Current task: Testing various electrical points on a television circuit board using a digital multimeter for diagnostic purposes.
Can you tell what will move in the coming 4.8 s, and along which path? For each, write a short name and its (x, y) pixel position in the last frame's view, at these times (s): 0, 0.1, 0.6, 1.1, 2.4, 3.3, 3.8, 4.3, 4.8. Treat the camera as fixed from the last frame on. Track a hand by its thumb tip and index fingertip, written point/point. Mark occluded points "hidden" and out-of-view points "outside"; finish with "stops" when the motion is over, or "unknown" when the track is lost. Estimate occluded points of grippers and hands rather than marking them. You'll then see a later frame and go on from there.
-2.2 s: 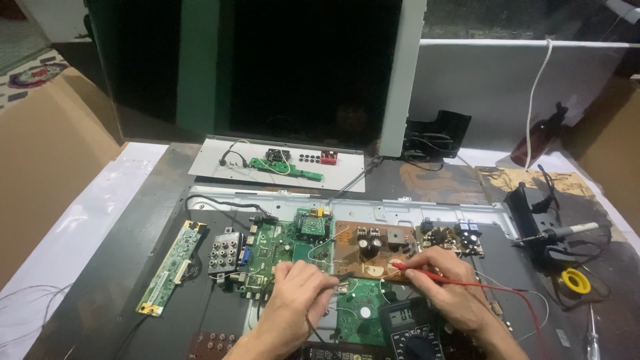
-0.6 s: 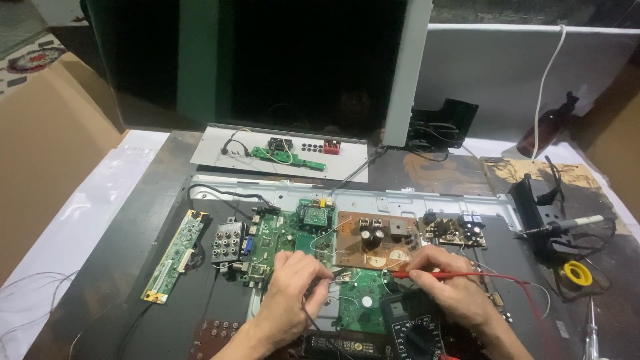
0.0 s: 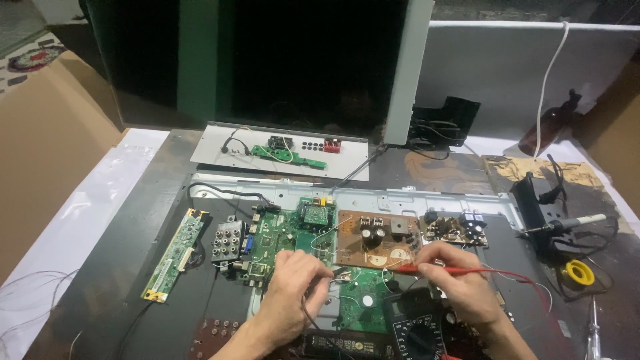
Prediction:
red multimeter probe: (425, 269) (423, 268) (400, 275) stops
left hand: (323, 278)/(328, 286) (328, 277)/(331, 281) (325, 277)/(327, 284) (326, 277)/(328, 285) (326, 276)/(327, 284) (327, 272)/(329, 275) stops
right hand: (421, 266)/(419, 273) (418, 267)/(414, 269) (393, 277)/(380, 275) stops

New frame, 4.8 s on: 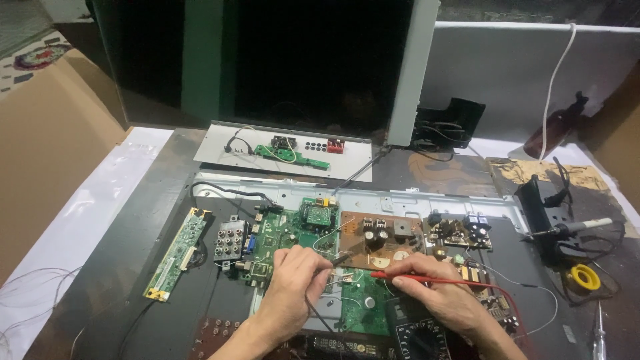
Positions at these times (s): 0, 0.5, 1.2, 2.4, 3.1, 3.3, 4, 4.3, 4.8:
red multimeter probe: (403, 276) (404, 277) (403, 277) (403, 277) (403, 276) (403, 276) (404, 277) (436, 255) (440, 263)
right hand: (395, 278)/(383, 276) (396, 279)/(383, 276) (394, 279)/(382, 276) (395, 280)/(384, 277) (396, 278)/(384, 276) (396, 278)/(385, 278) (395, 279)/(382, 277) (429, 253)/(420, 251) (429, 258)/(425, 267)

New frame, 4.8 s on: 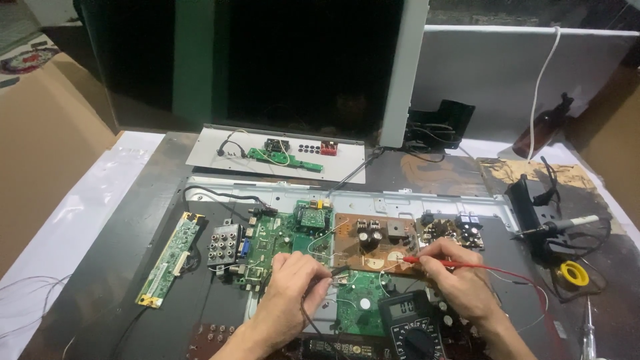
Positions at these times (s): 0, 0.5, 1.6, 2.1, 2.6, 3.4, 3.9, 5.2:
left hand: (327, 279)/(326, 285) (327, 279)/(325, 285) (326, 280)/(325, 287) (329, 276)/(330, 272) (335, 281)/(332, 278) stops

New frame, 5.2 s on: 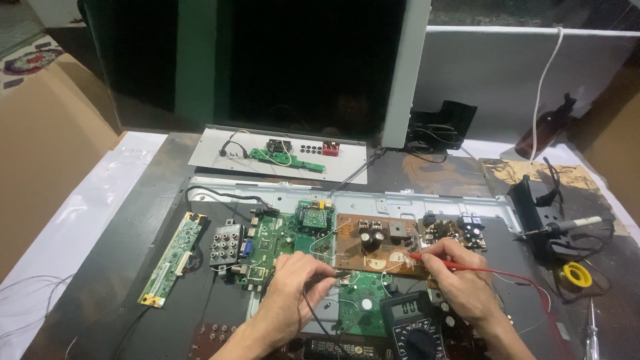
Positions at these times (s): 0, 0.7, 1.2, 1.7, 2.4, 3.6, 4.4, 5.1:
left hand: (334, 281)/(333, 280) (334, 281)/(332, 278) (334, 281)/(333, 279) (336, 281)/(333, 279) (334, 281)/(334, 279) (332, 279)/(333, 278) (328, 274)/(330, 265) (329, 276)/(333, 264)

